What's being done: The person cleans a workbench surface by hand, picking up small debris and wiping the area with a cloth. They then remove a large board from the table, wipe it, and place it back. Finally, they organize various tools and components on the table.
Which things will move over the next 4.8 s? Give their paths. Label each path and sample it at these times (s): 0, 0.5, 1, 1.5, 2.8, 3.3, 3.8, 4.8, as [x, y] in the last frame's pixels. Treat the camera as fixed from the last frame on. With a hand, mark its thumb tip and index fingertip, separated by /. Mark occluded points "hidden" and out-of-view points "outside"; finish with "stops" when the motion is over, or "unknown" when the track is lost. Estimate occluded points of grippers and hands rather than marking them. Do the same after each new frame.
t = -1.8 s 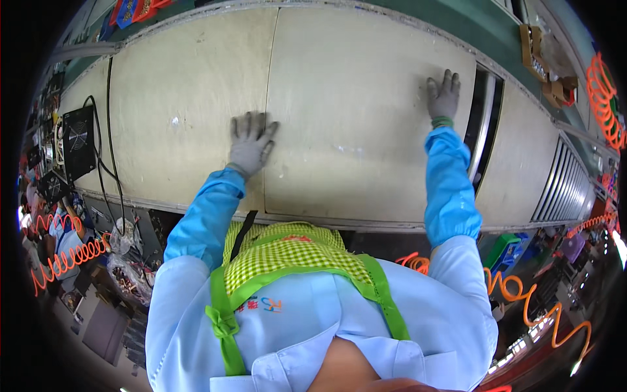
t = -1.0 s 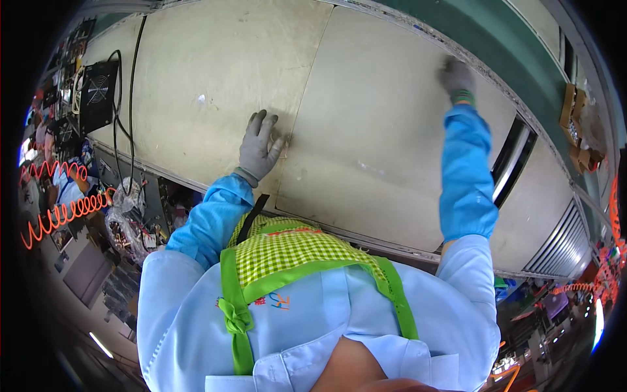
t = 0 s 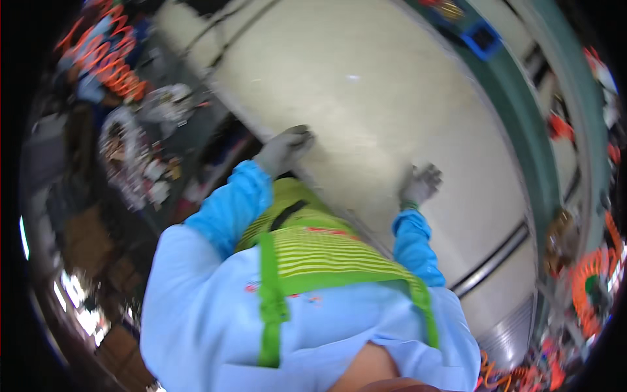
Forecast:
left hand: [301, 134]/[308, 127] [168, 108]/[171, 104] [188, 73]/[188, 69] [376, 145]/[381, 140] [423, 107]/[424, 109] [419, 78]/[429, 89] [396, 1]/outside [254, 161]/[251, 163]
right hand: [410, 166]/[431, 163] [364, 123]/[384, 118] [428, 155]/[439, 158] [507, 140]/[511, 142] [515, 141]/[518, 143] [436, 90]/[437, 78] [447, 55]/[447, 50] [285, 186]/[285, 180]

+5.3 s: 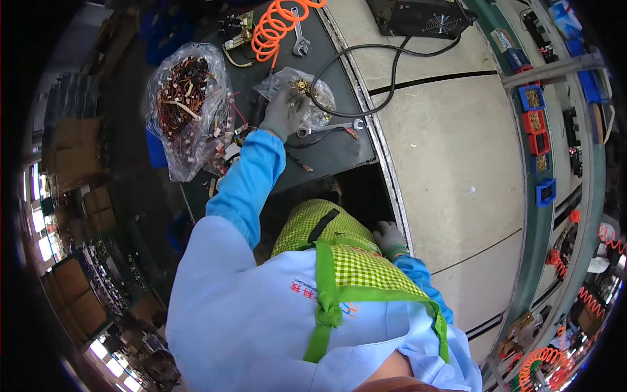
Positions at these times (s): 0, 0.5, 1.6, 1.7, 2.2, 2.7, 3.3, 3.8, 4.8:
large pale grey board: [480, 279] [480, 279] [480, 279] [480, 279] [480, 279] [480, 279] [470, 288] stops
brown cloth: hidden hidden [373, 388] [370, 387] outside [426, 338] [433, 337] [422, 338] [460, 345]
left hand: [285, 88]/[294, 90] [329, 83]/[336, 77] [401, 279]/[426, 270] [400, 279]/[426, 269] [404, 293]/[423, 278] [422, 263]/[437, 256] [421, 277]/[428, 253] [438, 281]/[447, 262] [418, 270]/[419, 268]
right hand: [376, 232]/[381, 225] [389, 273]/[391, 271] [375, 387]/outside [373, 386]/outside outside [424, 351]/[424, 343] [446, 334]/[447, 332] [430, 333]/[430, 333] [481, 337]/[472, 339]

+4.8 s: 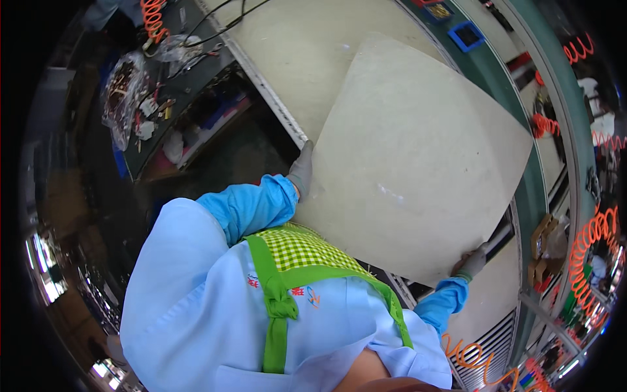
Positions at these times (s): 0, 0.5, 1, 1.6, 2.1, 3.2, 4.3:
large pale grey board: [416, 162] [351, 107] [258, 79] [426, 141] [452, 196] [468, 179] [468, 179]
large cream board with white spot: [309, 54] [309, 54] [309, 54] [309, 54] [309, 54] [309, 54] [343, 59]
brown cloth: [460, 266] hidden hidden [517, 256] [445, 295] [377, 182] [377, 196]
left hand: [309, 142]/[325, 152] [291, 183]/[318, 199] [299, 174]/[341, 196] [293, 128]/[323, 134] [393, 124]/[392, 138] [322, 124]/[312, 111] [280, 36]/[267, 29]
right hand: [489, 244]/[476, 252] [524, 88]/[530, 99] outside [530, 226]/[532, 237] [467, 282]/[455, 285] [387, 155]/[392, 150] [396, 173]/[391, 184]

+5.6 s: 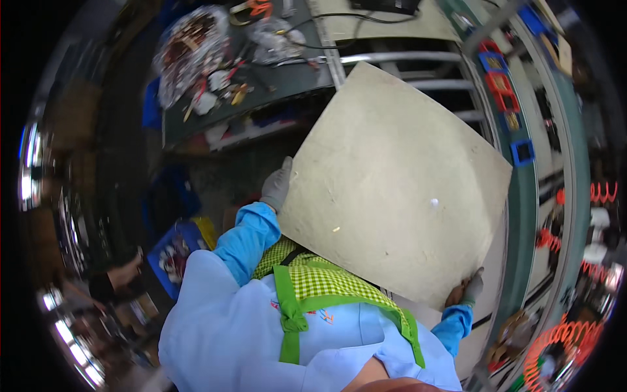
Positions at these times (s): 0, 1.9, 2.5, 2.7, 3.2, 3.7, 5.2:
large cream board with white spot: [397, 186] [419, 179] [451, 212] [436, 195] [433, 150] [430, 126] [419, 129]
brown cloth: [457, 294] hidden [523, 333] [483, 316] [435, 272] [389, 241] [377, 238]
left hand: [290, 159]/[292, 176] [355, 259]/[372, 275] [331, 178]/[337, 189] [329, 134]/[323, 151] [366, 50]/[342, 49] [377, 48]/[357, 48] [364, 67]/[358, 52]

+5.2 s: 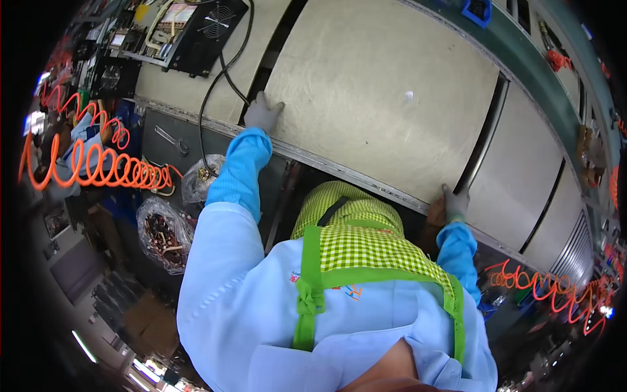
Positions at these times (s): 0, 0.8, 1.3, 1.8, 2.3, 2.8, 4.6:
large cream board with white spot: [384, 98] [395, 104] [393, 107] [513, 322] stops
brown cloth: [436, 213] [427, 203] [422, 231] [418, 255] [413, 276] [408, 307] [408, 322]
left hand: [286, 104]/[264, 94] [326, 130]/[325, 95] [376, 182]/[390, 177] [389, 192]/[392, 190] [404, 227]/[412, 222] [447, 271]/[454, 269] [435, 317]/[437, 320]
right hand: [444, 188]/[464, 183] [430, 181]/[454, 168] [432, 205]/[438, 199] [413, 204]/[418, 206] [427, 263]/[428, 261] [407, 315]/[403, 301] [408, 313]/[412, 318]

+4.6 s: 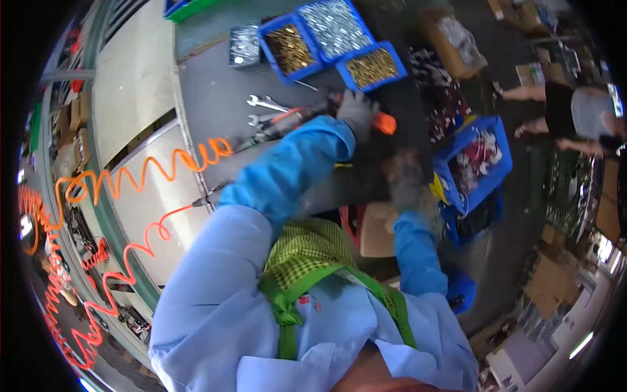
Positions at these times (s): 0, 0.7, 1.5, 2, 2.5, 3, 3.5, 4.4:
brown cloth: [400, 165] [370, 112] [388, 107] [412, 48] [326, 83] [457, 147] [215, 101] [430, 152]
small blue bin of brass screws: [371, 68] [371, 68] [387, 67] [392, 24] [377, 10] stops
orange and black electric screwdriver: [372, 118] [351, 148] stops
pneumatic driver with orange lever: [284, 124] [284, 124] [284, 124] [284, 124] [297, 123] [292, 141] [277, 157] [279, 114]
silver wrench: [268, 104] [268, 104] [268, 104] [268, 104] [261, 111] [254, 149] [255, 149] [244, 111]
left hand: [364, 124]/[370, 107] [338, 161]/[343, 145] [377, 104]/[369, 97] [335, 107]/[328, 90] [310, 133]/[292, 112] [301, 152]/[284, 135] [308, 154]/[295, 134] [276, 126]/[278, 102]
right hand: [383, 179]/[389, 163] [370, 132]/[370, 112] [393, 87]/[399, 88] [406, 29]/[411, 25] [331, 89]/[331, 70] [452, 144]/[453, 141] [224, 104]/[210, 97] [430, 154]/[428, 141]

